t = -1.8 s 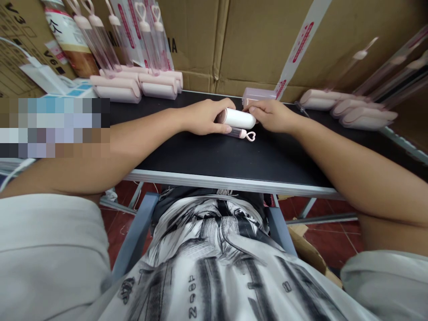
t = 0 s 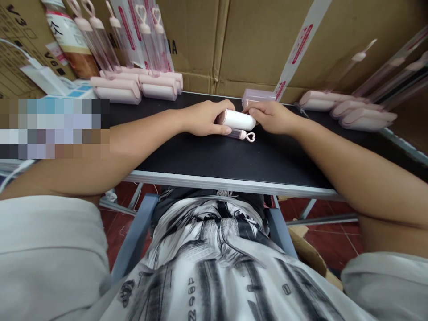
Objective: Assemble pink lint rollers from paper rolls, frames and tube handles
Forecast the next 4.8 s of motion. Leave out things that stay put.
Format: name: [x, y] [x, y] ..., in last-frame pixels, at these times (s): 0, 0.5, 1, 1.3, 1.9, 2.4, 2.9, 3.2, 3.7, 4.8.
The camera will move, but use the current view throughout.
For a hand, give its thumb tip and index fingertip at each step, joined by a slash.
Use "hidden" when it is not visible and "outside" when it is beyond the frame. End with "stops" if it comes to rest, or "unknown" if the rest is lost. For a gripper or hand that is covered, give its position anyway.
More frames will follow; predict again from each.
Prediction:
left hand: [228, 134]/[233, 114] [228, 135]/[234, 114] [230, 135]/[236, 114] [232, 135]/[240, 111] [231, 135]/[237, 112] [232, 136]/[239, 109] [232, 136]/[239, 108] [232, 136]/[240, 110] [232, 137]/[240, 108] [227, 132]/[232, 112]

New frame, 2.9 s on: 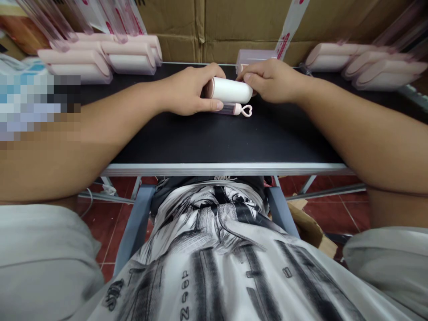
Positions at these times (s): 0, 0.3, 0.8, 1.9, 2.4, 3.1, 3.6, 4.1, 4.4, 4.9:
left hand: [223, 112]/[230, 76] [222, 112]/[231, 78] [222, 113]/[231, 75] [217, 108]/[222, 82] [217, 109]/[221, 82] [216, 109]/[221, 82] [217, 106]/[222, 83] [221, 107]/[232, 76] [221, 107]/[231, 75] [218, 107]/[225, 80]
right hand: [241, 79]/[235, 90] [240, 80]/[235, 90] [238, 79]/[235, 90] [245, 78]/[234, 89] [246, 78]/[233, 88] [244, 78]/[233, 88] [243, 79]/[234, 89] [252, 84]/[239, 83] [249, 99]/[242, 91] [251, 97]/[249, 95]

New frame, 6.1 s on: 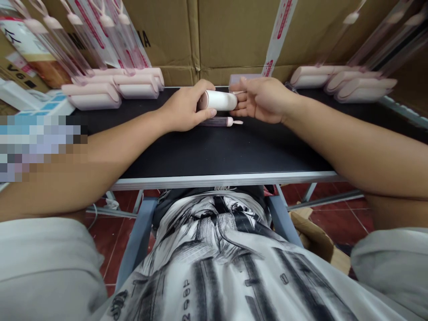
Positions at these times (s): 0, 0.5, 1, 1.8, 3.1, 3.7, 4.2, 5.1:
white paper roll: [220, 101] [210, 81] [199, 72] [187, 89] [184, 76] [189, 88] [190, 85] [209, 96]
pink roller frame: [238, 92] [238, 92] [238, 92] [242, 88] [227, 105] [248, 96] [242, 93] [228, 119]
left hand: [212, 114]/[214, 92] [215, 83]/[208, 37] [206, 57]/[207, 26] [208, 111]/[200, 82] [214, 107]/[218, 108] [201, 95]/[183, 48] [199, 99]/[193, 62] [219, 92]/[211, 73]
right hand: [232, 73]/[230, 90] [227, 91]/[220, 77] [219, 115]/[212, 84] [230, 90]/[226, 83] [240, 105]/[237, 106] [244, 89]/[246, 91] [244, 84]/[249, 82] [230, 97]/[235, 96]

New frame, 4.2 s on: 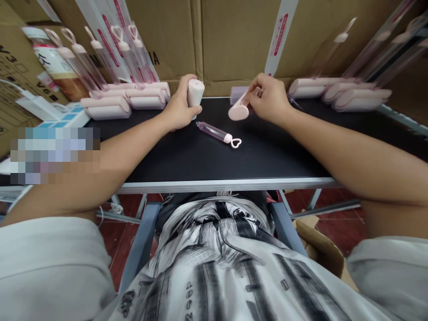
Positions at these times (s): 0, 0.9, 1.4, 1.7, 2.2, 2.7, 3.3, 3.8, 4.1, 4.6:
white paper roll: [195, 98] [212, 108] [211, 107] [211, 107] [217, 111] [220, 112] [220, 113] [217, 114] [215, 118] [212, 119]
pink roller frame: [243, 104] [229, 128] [223, 131] [227, 130] [228, 131] [229, 130] [228, 130] [225, 132] [222, 135] [212, 138]
left hand: [203, 110]/[197, 78] [221, 104]/[214, 87] [223, 103]/[214, 87] [219, 101]/[216, 85] [229, 109]/[223, 90] [234, 112]/[227, 90] [231, 113]/[229, 91] [231, 118]/[232, 95] [223, 131]/[228, 100] [220, 134]/[228, 114]
right hand: [244, 95]/[249, 94] [231, 109]/[236, 107] [224, 110]/[231, 115] [228, 94]/[234, 113] [234, 90]/[236, 113] [236, 84]/[230, 110] [239, 85]/[235, 112] [235, 92]/[234, 115] [234, 95]/[235, 118] [220, 137]/[220, 127]

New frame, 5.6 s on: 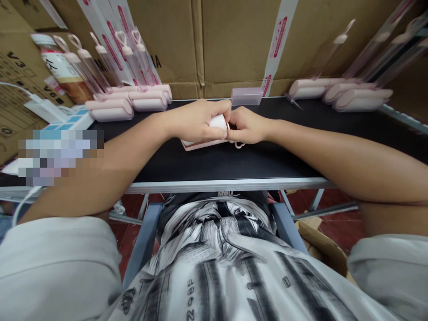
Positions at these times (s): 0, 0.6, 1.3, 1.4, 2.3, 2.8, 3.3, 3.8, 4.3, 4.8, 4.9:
white paper roll: [211, 126] [211, 125] [211, 126] [210, 127] [211, 126] [209, 128] [202, 126] [190, 107] stops
pink roller frame: [207, 143] [206, 143] [205, 143] [205, 143] [203, 142] [202, 140] [206, 135] [199, 114] [195, 113] [197, 110] [197, 110]
clear tube handle with heart loop: [236, 144] [236, 144] [236, 144] [236, 144] [236, 144] [236, 144] [226, 127] [222, 122] [219, 118] [222, 115] [222, 114]
left hand: [223, 137]/[227, 125] [221, 136]/[225, 124] [218, 139]/[223, 122] [219, 139]/[224, 121] [218, 139]/[217, 124] [215, 141]/[211, 133] [207, 139]/[205, 127] [207, 101]/[200, 88] [198, 97]/[194, 91] [198, 90]/[196, 88] [198, 90]/[196, 88]
right hand: [219, 138]/[226, 134] [222, 136]/[226, 133] [223, 136]/[226, 133] [223, 135]/[225, 132] [223, 139]/[225, 131] [222, 142]/[223, 134] [222, 137]/[220, 129] [229, 131]/[219, 114] [226, 125]/[219, 120] [229, 126]/[222, 117] [228, 125]/[220, 115]

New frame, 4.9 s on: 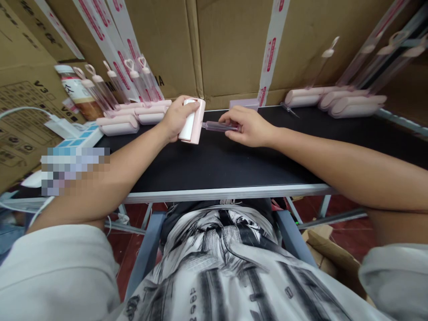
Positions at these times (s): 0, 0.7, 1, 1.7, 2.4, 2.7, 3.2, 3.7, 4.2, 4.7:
white paper roll: [188, 119] [190, 120] [190, 121] [194, 123] [206, 77] [208, 92] [214, 103] [216, 108] [220, 112] [219, 117]
pink roller frame: [197, 122] [199, 123] [200, 124] [203, 124] [205, 91] [203, 103] [207, 112] [209, 117] [211, 121] [212, 123]
clear tube handle with heart loop: [220, 127] [220, 127] [221, 127] [220, 128] [212, 123] [190, 127] [189, 132] [189, 134] [190, 137] [190, 139]
translucent pink roller cover: [244, 104] [244, 104] [244, 104] [244, 104] [244, 104] [241, 108] [239, 112] [231, 102] [225, 108] [222, 115]
left hand: [198, 105]/[196, 103] [200, 103]/[198, 102] [203, 103]/[197, 103] [207, 106]/[197, 105] [209, 96]/[212, 102] [202, 105]/[201, 111] [208, 116]/[205, 122] [210, 119]/[206, 127] [212, 124]/[208, 130] [218, 127]/[211, 134]
right hand: [227, 135]/[219, 126] [224, 134]/[209, 122] [226, 133]/[209, 123] [225, 135]/[209, 124] [214, 134]/[206, 108] [240, 116]/[241, 97] [238, 120]/[240, 106] [232, 110]/[226, 92] [230, 114]/[223, 94] [223, 130]/[214, 97]

